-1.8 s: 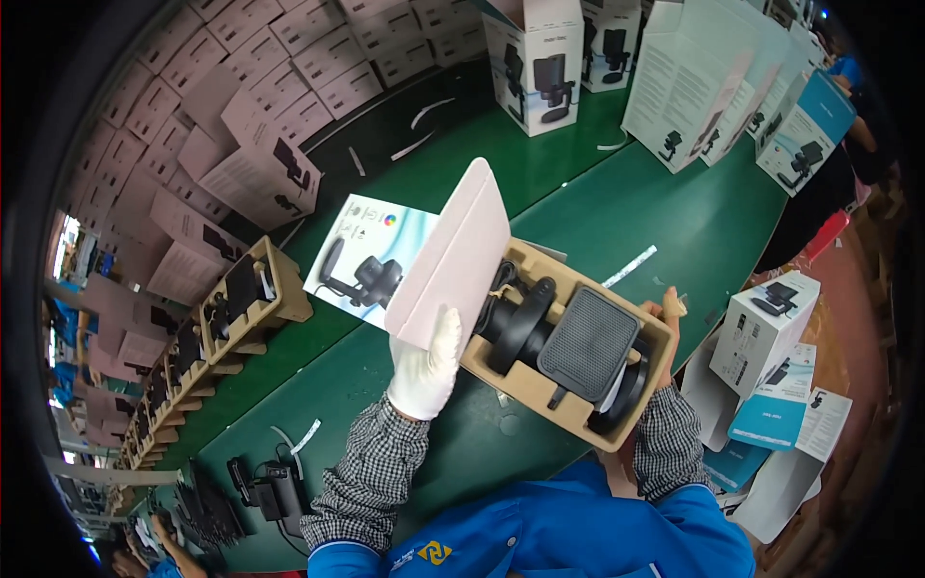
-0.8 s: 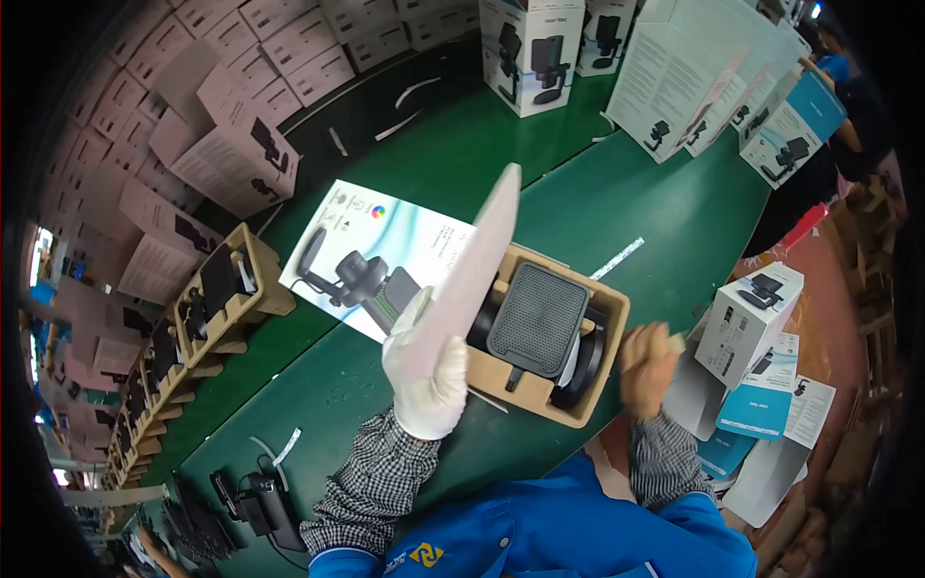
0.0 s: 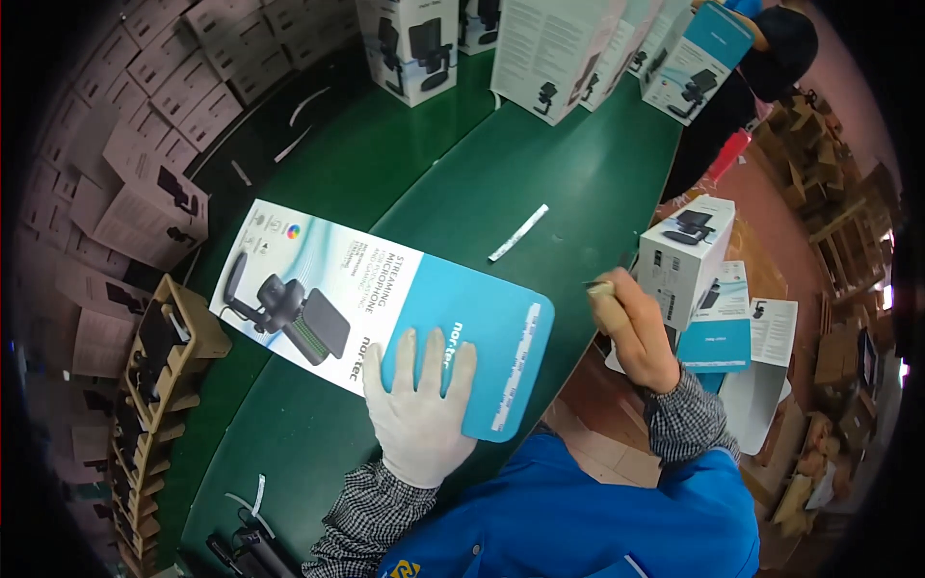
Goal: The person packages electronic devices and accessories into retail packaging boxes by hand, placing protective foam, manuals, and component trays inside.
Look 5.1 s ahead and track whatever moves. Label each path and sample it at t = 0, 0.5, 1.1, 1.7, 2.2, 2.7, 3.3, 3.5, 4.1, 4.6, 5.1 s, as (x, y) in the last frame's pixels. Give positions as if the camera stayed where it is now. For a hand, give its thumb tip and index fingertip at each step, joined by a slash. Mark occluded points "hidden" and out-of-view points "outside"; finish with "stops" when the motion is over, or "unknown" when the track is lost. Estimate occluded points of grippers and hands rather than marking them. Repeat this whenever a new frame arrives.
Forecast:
white and teal microphone box: (340, 299) (337, 303) (338, 300) (289, 108) (299, 87) stops
white and teal microphone box: (149, 207) (149, 207) (149, 207) (149, 207) (149, 207) (149, 207) (141, 181) (139, 188) (163, 347) (212, 369) (203, 361)
white and teal microphone box: (104, 321) (104, 321) (104, 321) (104, 321) (104, 321) (63, 379) (84, 402) stops
cardboard tray with microphone: hidden hidden hidden (226, 43) (248, 51) (248, 51) (248, 51) (248, 51) hidden hidden hidden
cardboard tray with microphone: (169, 340) (169, 340) (169, 340) (169, 340) (169, 340) (169, 340) (169, 340) (164, 322) (322, 381) (342, 393) (334, 396)
small taped blade tool: (598, 289) (553, 321) (585, 218) (543, 252) (499, 278) (413, 312) (122, 316) (114, 330) (341, 434) (469, 339) (399, 325)
white tape backing strip: (516, 367) (514, 380) (624, 216) (481, 247) stops
left hand: (476, 391)/(466, 346) (469, 404)/(462, 366) (444, 426)/(437, 385) (91, 127)/(112, 127) (92, 201)/(110, 197) (67, 368)/(63, 356) (54, 267)/(50, 251) (61, 272)/(60, 265) (150, 426)/(147, 421) (237, 508)/(213, 499) (187, 496)/(171, 472)
right hand: (594, 299)/(586, 307) (555, 320)/(577, 333) (627, 216)/(634, 241) (525, 243)/(538, 260) (484, 275)/(493, 280) (398, 309)/(410, 311) (120, 332)/(127, 324) (114, 351)/(119, 339) (324, 452)/(321, 435) (441, 339)/(432, 328) (393, 331)/(365, 339)

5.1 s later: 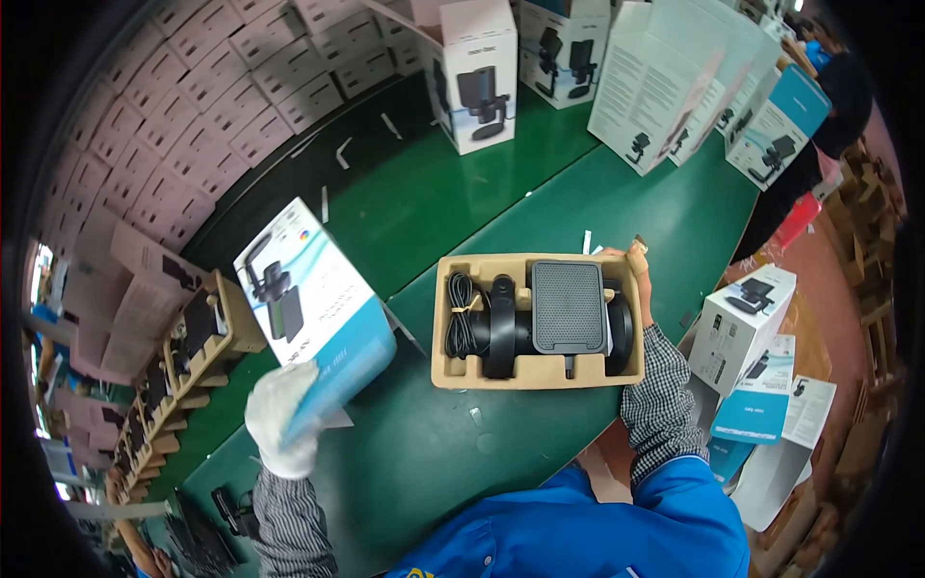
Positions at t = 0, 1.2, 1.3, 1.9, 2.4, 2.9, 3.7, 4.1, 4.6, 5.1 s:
white and teal microphone box: (311, 301) (308, 297) (320, 292) (383, 310) (384, 323) (374, 323) (372, 335) (372, 341) (364, 328) (360, 107)
cardboard tray with microphone: (538, 322) (476, 361) (528, 365) (558, 429) (490, 427) hidden hidden hidden hidden hidden
small taped blade tool: (639, 246) (573, 276) (651, 305) (695, 405) (633, 429) (473, 426) (573, 432) (588, 510) (683, 340) (716, 331)
white tape backing strip: hidden hidden hidden hidden hidden hidden (517, 484) (526, 498) (627, 330) (655, 353)
left hand: (318, 403)/(303, 365) (241, 397)/(233, 362) (225, 394)/(218, 357) (391, 444)/(376, 388) (402, 494)/(400, 427) (403, 488)/(388, 434) unknown
right hand: (629, 252)/(602, 258) (562, 290)/(550, 314) (622, 317)/(609, 339) (674, 399)/(657, 419) (602, 407)/(581, 418) (448, 431)/(438, 431) (573, 439)/(596, 454) (568, 512)/(595, 511) (663, 340)/(690, 346) (705, 334)/(722, 331)

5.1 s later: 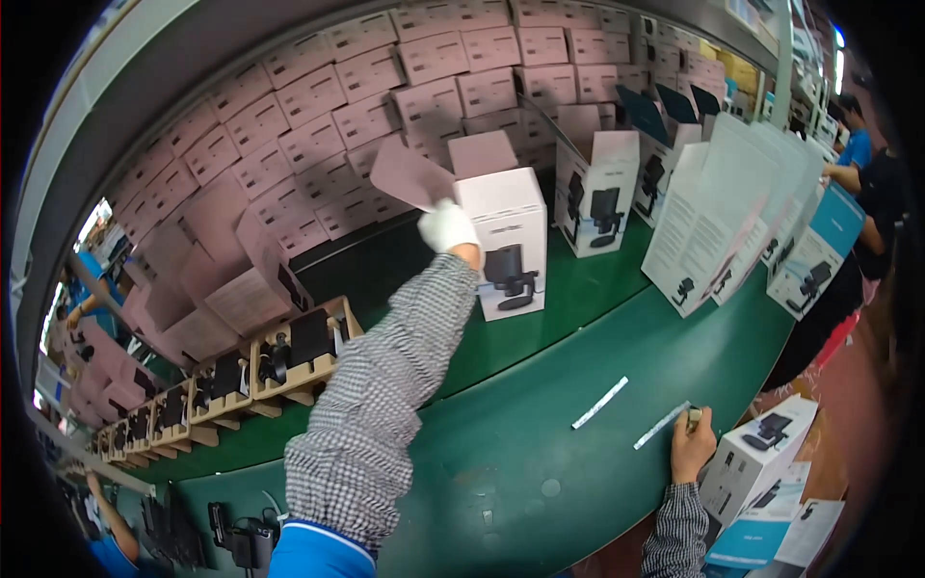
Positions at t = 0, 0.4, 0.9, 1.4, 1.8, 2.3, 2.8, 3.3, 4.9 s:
white and teal microphone box: (499, 238) (396, 266) (521, 237) stops
white and teal microphone box: (253, 282) (253, 282) (238, 274) (233, 279) (256, 305) (236, 290) (250, 289) (257, 302) (319, 427)
cardboard tray with microphone: (303, 351) (303, 351) (303, 351) (315, 364) (339, 350) (339, 350) (339, 350) (339, 350) (463, 530)
small taped blade tool: (694, 416) (648, 451) (298, 363) (268, 375) (406, 460) (312, 386) (279, 315) (335, 304) hidden
white tape backing strip: (661, 426) (609, 453) (292, 362) (279, 379) (405, 500) (317, 376) (292, 337) (318, 297) hidden
left hand: (446, 197)/(459, 205) (357, 256)/(366, 244) (188, 316)/(188, 305) (186, 345)/(187, 341) (205, 365)/(204, 365) (200, 346)/(201, 345) (221, 330)/(220, 330) (224, 327)/(223, 326) (264, 560)/(257, 535)
right hand: (687, 417)/(697, 416) (631, 459)/(644, 446) (293, 364)/(291, 369) (258, 383)/(263, 386) (389, 470)/(400, 459) (308, 381)/(311, 372) (277, 332)/(275, 323) (322, 315)/(334, 303) outside

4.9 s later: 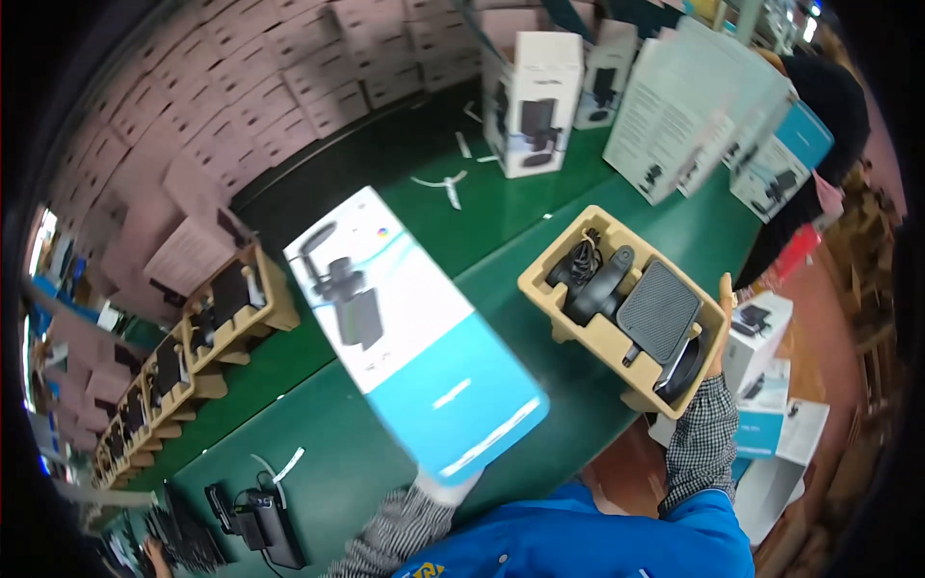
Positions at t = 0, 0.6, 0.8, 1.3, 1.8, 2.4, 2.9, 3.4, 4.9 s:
white and teal microphone box: (387, 301) (485, 317) (526, 311) (518, 313) (515, 306) (523, 300) (571, 305) (599, 302) (583, 236)
cardboard tray with microphone: (624, 308) (667, 388) (644, 405) (626, 387) (634, 367) (642, 364) (635, 371) hidden (691, 246)
small taped blade tool: hidden (775, 386) (767, 389) (730, 337) (731, 369) (697, 371) (716, 389) (736, 339) (730, 281)
white tape backing strip: (491, 436) hidden hidden hidden hidden hidden hidden (717, 375) (694, 296)
left hand: (485, 429)/(471, 392) (538, 365)/(516, 333) (591, 333)/(555, 314) (584, 332)/(551, 311) (578, 328)/(546, 307) (598, 335)/(570, 304) (646, 354)/(632, 323) (684, 383)/(686, 346) (668, 213)/(642, 210)
right hand: (737, 289)/(707, 297) (775, 375)/(752, 388) (764, 376)/(739, 392) (722, 323)/(701, 351) (713, 354)/(706, 357) (681, 370)/(679, 365) (693, 376)/(680, 381) (730, 345)/(724, 345) (723, 275)/(732, 282)

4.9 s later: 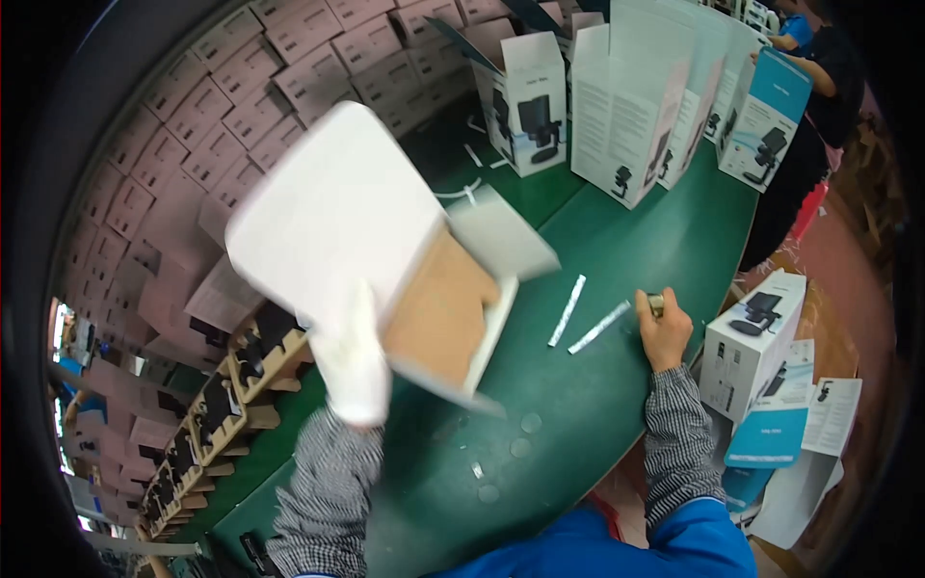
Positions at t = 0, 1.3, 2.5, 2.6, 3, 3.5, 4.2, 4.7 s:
white and teal microphone box: (412, 289) (168, 232) stops
white and teal microphone box: (220, 293) (220, 293) (144, 379) (143, 388) (175, 404) (136, 392) (147, 356) (178, 377)
cardboard tray with microphone: (445, 308) (164, 200) hidden hidden hidden hidden hidden hidden
cardboard tray with microphone: (264, 344) (264, 344) (219, 415) (207, 419) (173, 412) (176, 413) (180, 430) (210, 427)
small taped blade tool: (655, 302) (487, 433) (170, 444) (171, 456) (162, 369) hidden hidden hidden
white tape backing strip: (600, 328) (422, 438) hidden hidden hidden hidden hidden hidden
white tape backing strip: hidden hidden (129, 425) (128, 454) (166, 498) (121, 466) hidden hidden
left hand: (356, 290)/(357, 284) (143, 310)/(141, 288) (142, 409)/(137, 399) (130, 412)/(136, 401) (167, 480)/(165, 468) (124, 438)/(120, 427) (127, 369)/(134, 358) (161, 413)/(168, 396)
right hand: (642, 295)/(659, 302) (467, 415)/(470, 399) (174, 442)/(179, 428) (174, 451)/(180, 442) (160, 360)/(168, 373) (184, 374)/(191, 378) (187, 425)/(186, 436) (226, 399)/(227, 418)

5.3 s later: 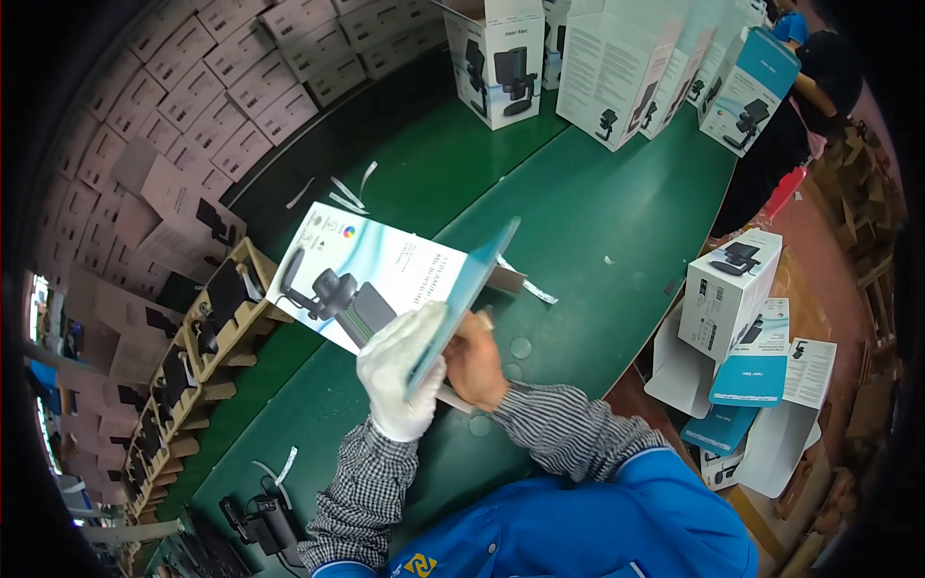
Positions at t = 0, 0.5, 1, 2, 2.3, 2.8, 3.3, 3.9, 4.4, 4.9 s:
white and teal microphone box: (376, 286) (364, 292) (372, 285) (376, 285) (377, 280) (393, 174) (437, 48) (411, 53) stops
white and teal microphone box: (181, 217) (181, 217) (181, 217) (181, 217) (181, 217) (181, 217) (181, 217) (50, 265) (80, 248) (48, 304)
cardboard tray with microphone: hidden hidden hidden hidden hidden (457, 68) (259, 40) (126, 68) hidden hidden
cardboard tray with microphone: (231, 301) (231, 301) (231, 301) (231, 301) (231, 301) (231, 301) (231, 301) (231, 301) (148, 287) (156, 318)
small taped blade tool: hidden (601, 278) (547, 287) (597, 286) (666, 180) (659, 207) (638, 219) (199, 283) hidden hidden
white tape backing strip: hidden (514, 357) (524, 353) (546, 374) (633, 240) (535, 235) (535, 235) (535, 235) (535, 235) hidden
left hand: (450, 353)/(440, 318) (471, 372)/(458, 325) (471, 351)/(461, 309) (504, 367)/(500, 312) (511, 369)/(506, 312) (367, 43)/(377, 75) outside (53, 237)/(39, 223) (85, 260)/(86, 260) (73, 334)/(74, 335)
right hand: (451, 317)/(450, 330) (592, 287)/(588, 291) (546, 290)/(569, 303) (580, 322)/(615, 322) (661, 187)/(654, 209) (644, 201)/(661, 209) (628, 217)/(628, 224) (183, 283)/(211, 287) (133, 223)/(135, 241) (125, 244)/(140, 252)

